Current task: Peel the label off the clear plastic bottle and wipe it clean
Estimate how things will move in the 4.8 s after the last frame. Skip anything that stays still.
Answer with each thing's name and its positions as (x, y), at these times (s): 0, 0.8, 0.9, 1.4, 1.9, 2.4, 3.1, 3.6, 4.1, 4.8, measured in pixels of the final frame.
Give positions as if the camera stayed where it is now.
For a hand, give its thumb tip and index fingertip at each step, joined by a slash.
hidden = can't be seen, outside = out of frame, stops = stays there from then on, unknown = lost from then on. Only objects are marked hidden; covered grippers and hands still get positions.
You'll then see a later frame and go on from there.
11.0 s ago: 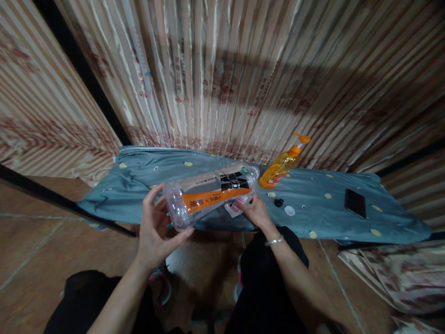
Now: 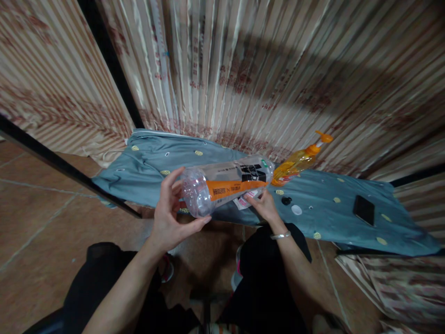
left hand: (211, 220)/(184, 170) (211, 220)/(184, 170) (211, 220)/(184, 170) (211, 220)/(184, 170) (210, 220)/(184, 171) (210, 220)/(184, 172) (209, 219)/(183, 172) (208, 221)/(181, 174) (212, 223)/(182, 177) (218, 228)/(182, 181)

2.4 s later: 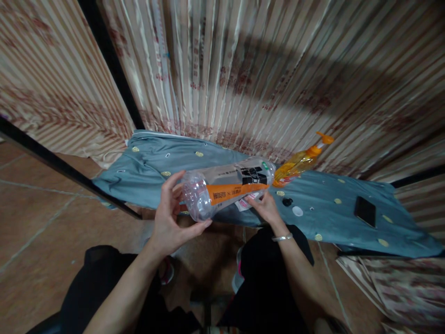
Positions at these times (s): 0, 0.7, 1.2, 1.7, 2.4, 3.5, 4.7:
left hand: (211, 223)/(185, 174) (210, 221)/(184, 174) (210, 223)/(183, 176) (213, 226)/(184, 179) (220, 230)/(183, 183) (219, 218)/(179, 175) (221, 218)/(189, 186)

